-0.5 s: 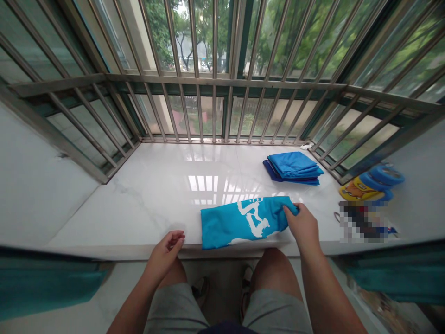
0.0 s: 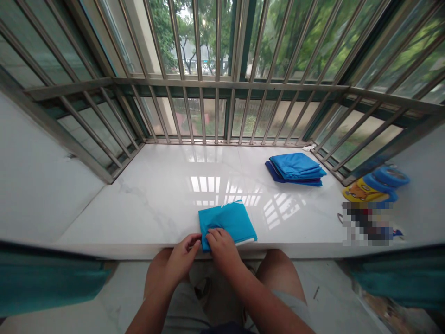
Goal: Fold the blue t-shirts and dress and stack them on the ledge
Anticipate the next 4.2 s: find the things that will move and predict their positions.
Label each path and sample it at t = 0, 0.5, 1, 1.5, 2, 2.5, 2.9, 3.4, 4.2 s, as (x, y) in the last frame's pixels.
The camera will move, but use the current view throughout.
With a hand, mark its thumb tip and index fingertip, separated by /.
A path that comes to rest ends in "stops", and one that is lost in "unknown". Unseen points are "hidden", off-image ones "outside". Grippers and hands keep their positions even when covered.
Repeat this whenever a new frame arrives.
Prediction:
turquoise t-shirt with white print: (229, 224) (249, 219) (251, 220) (236, 194) (232, 214) (233, 214) (232, 213) (233, 212) (224, 210)
left hand: (199, 240)/(202, 236) (205, 227)/(206, 219) (222, 219)/(220, 210) (197, 211)/(205, 208) (197, 232)/(201, 227) (194, 213)/(195, 203) (194, 213)/(193, 203) (182, 209)/(185, 202) (184, 210)/(185, 204)
right hand: (210, 243)/(203, 239) (296, 208)/(304, 204) (279, 203)/(269, 194) (282, 203)/(276, 198) (272, 207)/(278, 205) (275, 198)/(278, 204) (273, 192)/(275, 197) (273, 193)/(279, 199) (195, 209)/(198, 203)

